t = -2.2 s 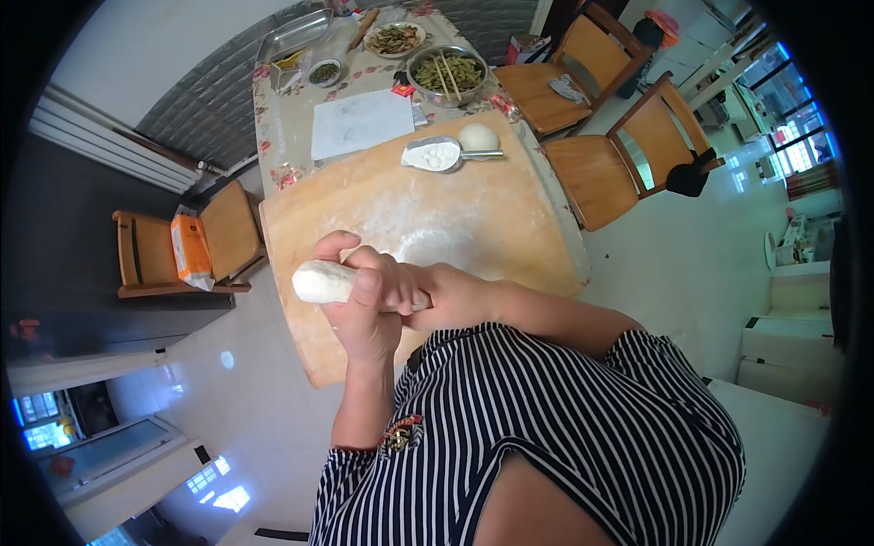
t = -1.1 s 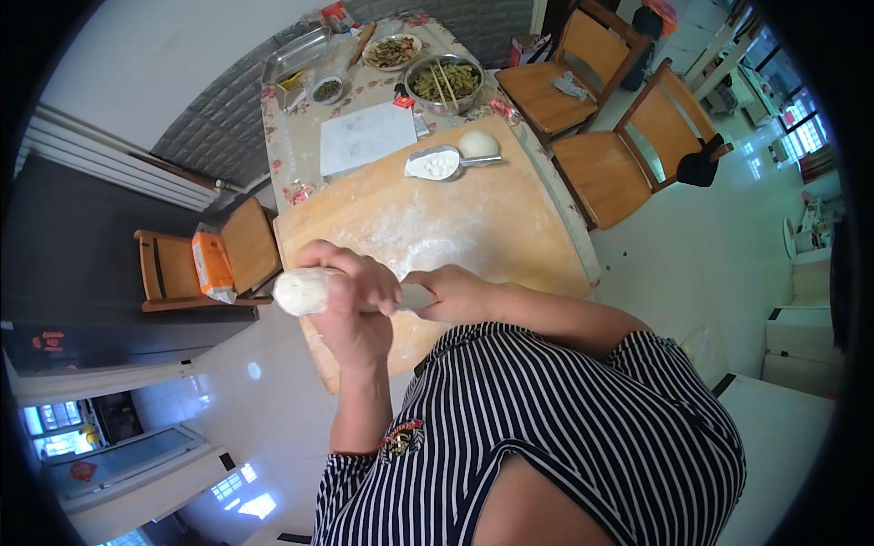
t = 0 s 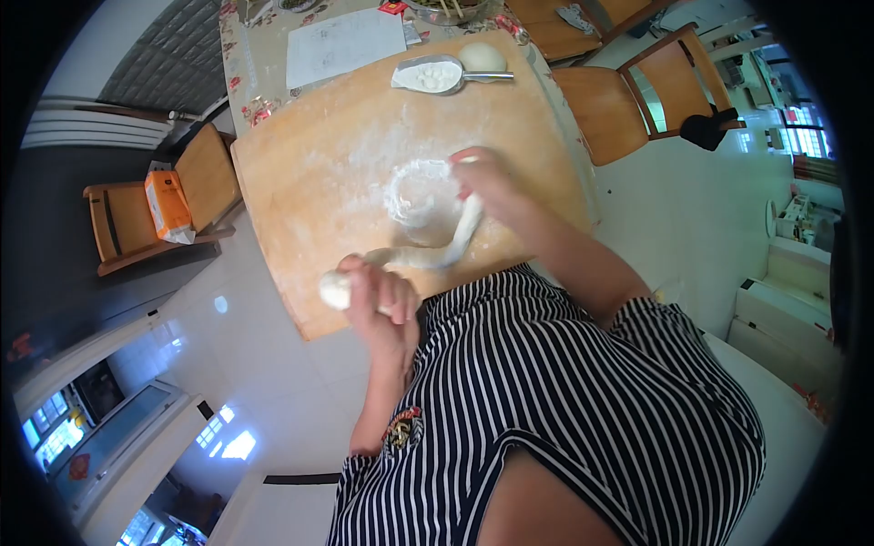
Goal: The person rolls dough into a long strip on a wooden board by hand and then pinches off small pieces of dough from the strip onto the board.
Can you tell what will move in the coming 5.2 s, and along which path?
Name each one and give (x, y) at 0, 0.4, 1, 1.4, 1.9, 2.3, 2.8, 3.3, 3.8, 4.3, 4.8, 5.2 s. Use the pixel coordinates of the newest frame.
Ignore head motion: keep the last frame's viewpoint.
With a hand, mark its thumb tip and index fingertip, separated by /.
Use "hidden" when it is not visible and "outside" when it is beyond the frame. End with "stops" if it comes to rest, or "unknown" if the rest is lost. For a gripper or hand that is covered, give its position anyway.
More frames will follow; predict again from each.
long white dough strip: (417, 257) (400, 242) (400, 232) (369, 215) (367, 220) (385, 247) (410, 239) (384, 218) (382, 245) (374, 247) (353, 233) (387, 234)
left hand: (349, 269)/(362, 261) (288, 234)/(303, 225) (392, 266)/(384, 236) (414, 155)/(400, 136) (397, 151)/(377, 136) (449, 244)/(436, 217) (419, 263)/(404, 239) (433, 175)/(417, 152) (454, 241)/(442, 212) (441, 236)/(421, 207) (394, 182)/(379, 164) (455, 217)/(444, 189)
right hand: (449, 169)/(449, 160) (497, 160)/(497, 156) (478, 233)/(473, 206) (424, 150)/(418, 129) (413, 152)/(407, 134) (476, 241)/(455, 216) (486, 226)/(472, 207) (442, 182)/(425, 167) (466, 244)/(446, 219) (446, 235)/(432, 212) (406, 183)/(399, 160) (496, 199)/(485, 180)

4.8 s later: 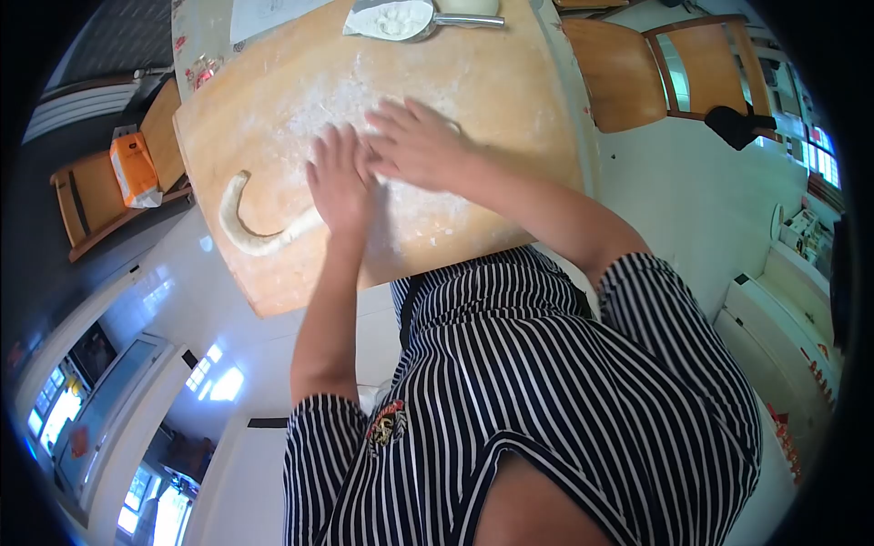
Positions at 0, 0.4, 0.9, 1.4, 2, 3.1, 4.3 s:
long white dough strip: (311, 218) (352, 222) (331, 231) (365, 167) (350, 167) (372, 245) (364, 233)
left hand: (364, 151)/(347, 126) (439, 202)/(428, 164) (406, 206)/(390, 172) (349, 130)/(328, 105) (327, 139)/(315, 109) (351, 258)/(344, 223) (346, 266)/(344, 233)
right hand: (378, 155)/(370, 124) (494, 184)/(482, 157) (417, 197)/(400, 168) (366, 114)/(370, 83) (378, 100)/(383, 67) (408, 261)/(400, 229) (381, 239)/(369, 205)

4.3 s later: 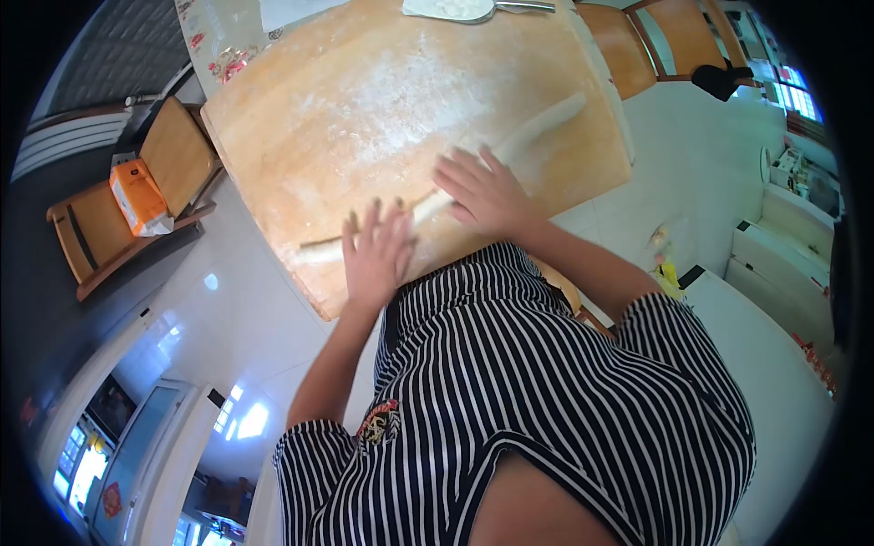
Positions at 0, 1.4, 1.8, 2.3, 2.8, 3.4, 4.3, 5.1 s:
long white dough strip: (432, 205) (432, 205) (432, 129) (414, 151) (432, 177) (442, 176) (429, 146) (438, 128)
left hand: (414, 243)/(408, 209) (403, 266)/(385, 230) (283, 145)/(261, 138) (320, 190)/(295, 175) (396, 269)/(379, 235) (368, 269)/(353, 242) (341, 168)/(320, 150) (328, 140)/(303, 119)
right hand: (451, 207)/(437, 174) (458, 206)/(445, 177) (340, 126)/(330, 95) (332, 185)/(317, 161) (403, 251)/(378, 231) (412, 242)/(391, 219) (351, 174)/(342, 145) (344, 125)/(338, 96)

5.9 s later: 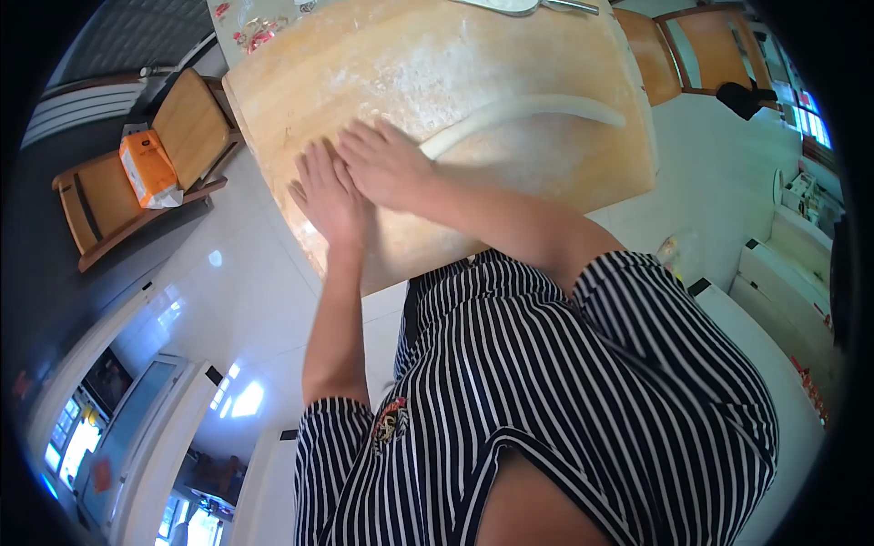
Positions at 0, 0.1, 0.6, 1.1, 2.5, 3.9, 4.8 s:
long white dough strip: (457, 132) (460, 153) (456, 136) (449, 136) (439, 133) (438, 156) (457, 178)
left hand: (343, 161)/(321, 141) (384, 226)/(359, 199) (336, 173)/(312, 152) (314, 147)/(294, 133) (306, 144)/(280, 135) (316, 182)/(293, 163) (377, 267)/(357, 239)
right hand: (355, 173)/(349, 143) (393, 228)/(377, 197) (346, 178)/(347, 150) (328, 161)/(324, 136) (330, 140)/(324, 112) (336, 197)/(320, 172) (391, 268)/(367, 251)

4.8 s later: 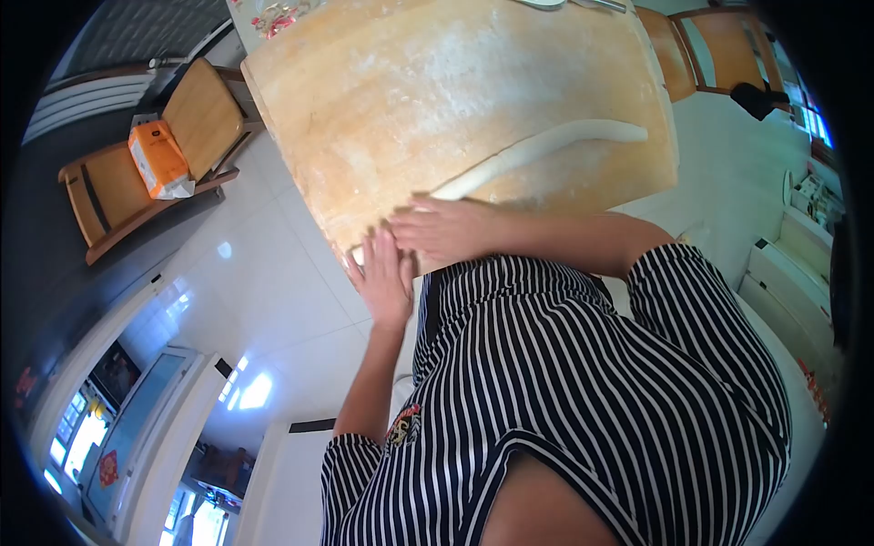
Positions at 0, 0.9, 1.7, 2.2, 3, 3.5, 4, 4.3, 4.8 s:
long white dough strip: (489, 168) (469, 134) (474, 134) (477, 136) (477, 136) (484, 138) (501, 153) (506, 116) (542, 112)
left hand: (405, 256)/(385, 228) (330, 136)/(305, 124) (364, 150)/(344, 130) (343, 134)/(319, 118) (329, 154)/(310, 138) (349, 147)/(326, 129) (436, 224)/(417, 190) (391, 113)/(369, 91) (420, 112)/(389, 92)
right hand: (421, 258)/(397, 240) (348, 143)/(338, 119) (373, 157)/(358, 130) (363, 137)/(348, 113) (349, 160)/(339, 134) (365, 163)/(352, 129) (458, 219)/(431, 194) (409, 109)/(420, 68) (447, 97)/(452, 56)

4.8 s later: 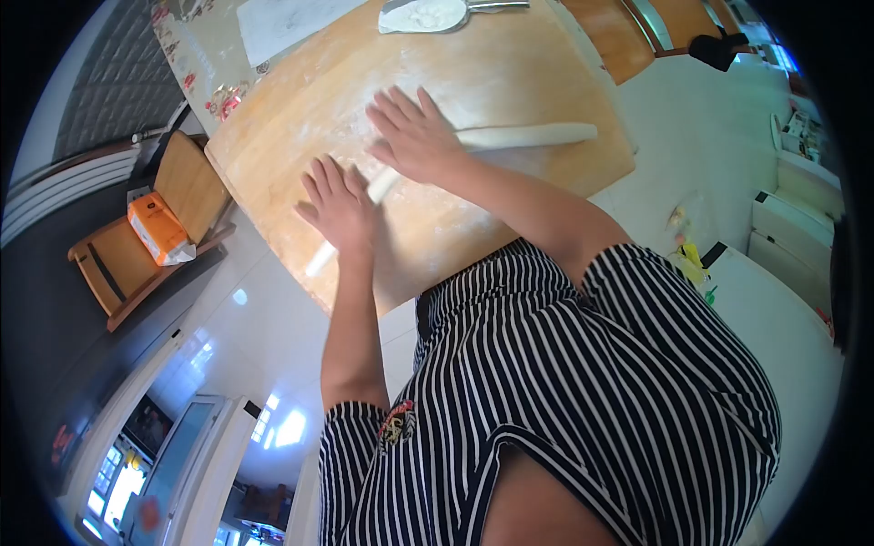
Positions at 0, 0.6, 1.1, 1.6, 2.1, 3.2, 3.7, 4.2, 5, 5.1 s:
long white dough strip: (464, 139) (454, 146) (507, 177) (516, 160) (483, 123) (513, 135) (481, 199) (493, 193) (506, 197) (498, 175)
left hand: (352, 171)/(324, 157) (426, 140)/(394, 127) (514, 207)/(498, 175) (517, 181)/(502, 146) (461, 99)/(435, 77) (502, 104)/(475, 79) (538, 184)/(528, 152) (558, 181)/(548, 147) (497, 212)/(480, 182) (472, 171)/(454, 143)
right hand: (370, 152)/(366, 112) (448, 118)/(443, 87) (543, 206)/(518, 176) (544, 162)/(535, 127) (518, 80)/(515, 49) (521, 98)/(509, 70) (581, 179)/(569, 148) (568, 175)/(556, 142) (580, 183)/(568, 154) (546, 119)/(539, 87)

